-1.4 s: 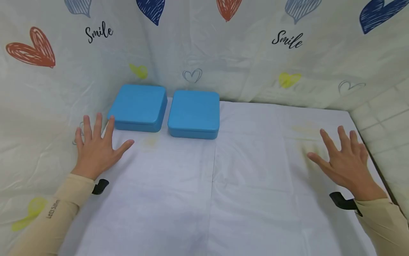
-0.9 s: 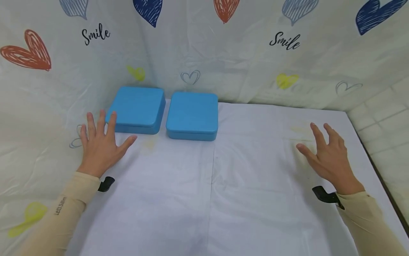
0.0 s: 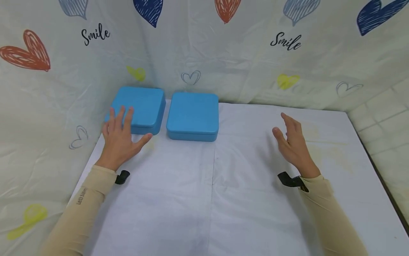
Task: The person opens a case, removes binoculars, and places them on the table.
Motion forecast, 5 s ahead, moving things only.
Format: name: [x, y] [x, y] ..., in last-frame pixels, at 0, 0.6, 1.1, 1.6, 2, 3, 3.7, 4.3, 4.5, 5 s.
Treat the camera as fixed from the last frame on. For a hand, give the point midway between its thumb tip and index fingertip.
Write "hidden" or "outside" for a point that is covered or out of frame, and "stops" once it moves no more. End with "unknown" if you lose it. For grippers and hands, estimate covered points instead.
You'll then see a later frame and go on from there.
blue case base: [192, 136] [192, 136] [192, 136] [192, 136] [193, 136] [193, 137] [194, 141] [197, 145] [198, 147] [201, 150]
blue case lid: [193, 112] [193, 112] [193, 112] [193, 112] [194, 113] [194, 113] [195, 116] [198, 120] [200, 122] [203, 124]
left hand: [146, 121] [161, 121] [177, 123] [176, 122] [180, 122] [179, 122] [180, 125] [184, 129] [185, 131] [188, 134]
right hand: [283, 120] [258, 115] [235, 114] [227, 113] [223, 116] [219, 121] unknown

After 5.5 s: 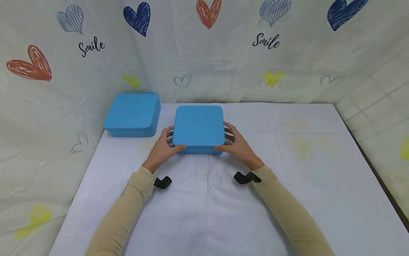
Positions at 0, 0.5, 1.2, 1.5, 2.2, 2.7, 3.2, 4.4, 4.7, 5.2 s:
blue case base: [199, 150] [205, 152] [214, 155] [220, 156] [232, 162] [243, 166] [252, 169] [269, 173] [275, 175] [280, 177]
blue case lid: [199, 126] [205, 128] [215, 130] [220, 132] [231, 136] [241, 140] [250, 142] [267, 146] [272, 147] [277, 150]
left hand: [185, 136] [190, 138] [199, 141] [203, 142] [214, 146] [224, 151] [232, 153] [249, 157] [254, 159] [259, 161]
right hand: [225, 134] [231, 136] [241, 140] [246, 141] [258, 146] [269, 150] [279, 153] [298, 158] [304, 160] [309, 162]

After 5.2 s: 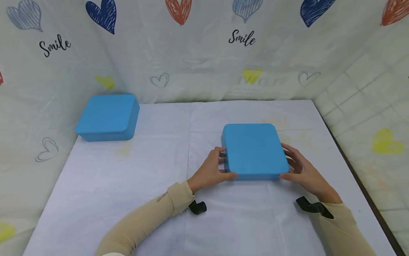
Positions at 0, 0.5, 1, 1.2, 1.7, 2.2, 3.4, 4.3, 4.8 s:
blue case lid: [254, 149] [260, 149] stops
left hand: [237, 161] [242, 161] [241, 156] stops
right hand: [286, 159] [292, 161] [296, 157] [297, 153] [295, 151] [293, 152] [294, 156] stops

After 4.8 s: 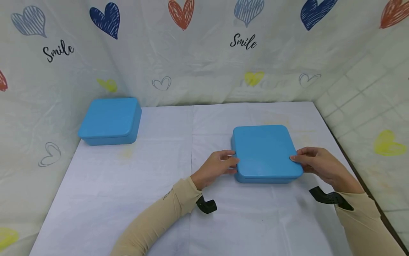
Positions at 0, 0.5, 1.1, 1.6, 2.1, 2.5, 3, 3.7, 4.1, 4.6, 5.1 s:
blue case lid: [265, 151] [265, 151] [265, 151] [265, 151] [266, 149] [264, 144] [261, 139] [258, 130] [256, 126] [255, 121] [253, 116]
left hand: [243, 157] [242, 154] [243, 154] [243, 153] [243, 150] [241, 145] [238, 139] [236, 131] [235, 127] [234, 123] [232, 118]
right hand: [298, 157] [296, 153] [295, 150] [295, 149] [296, 147] [294, 141] [291, 136] [287, 126] [285, 122] [283, 118] [281, 112]

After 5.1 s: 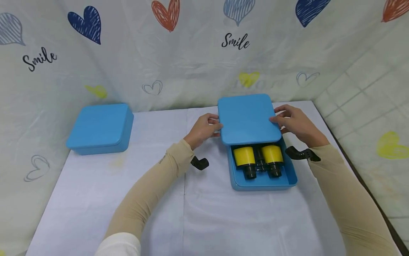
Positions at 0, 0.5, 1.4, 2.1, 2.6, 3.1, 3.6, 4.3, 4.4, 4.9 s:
blue case lid: [248, 119] [246, 114] [245, 110] [243, 116] [243, 120] [243, 123] stops
left hand: [226, 122] [225, 116] [226, 109] [226, 117] [226, 122] [226, 124] [226, 120] [225, 128] [226, 130] [236, 148]
right hand: [277, 114] [275, 109] [271, 108] [269, 117] [270, 120] [270, 118] [271, 118] [281, 119] [281, 121] [274, 135]

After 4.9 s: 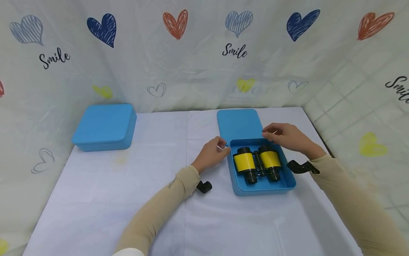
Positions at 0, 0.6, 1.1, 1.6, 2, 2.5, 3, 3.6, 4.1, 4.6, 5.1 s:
yellow and black binoculars: [258, 164] [258, 164] [258, 164] [258, 164] [258, 165] [259, 165] [260, 166] [261, 163] [263, 158] [267, 155] [275, 151]
left hand: [234, 147] [241, 157] [241, 161] [239, 162] [239, 163] stops
right hand: [269, 135] [265, 155] [262, 166] [260, 167] [261, 167] [261, 167] [262, 168] [264, 165] [265, 160] [270, 158] [278, 154]

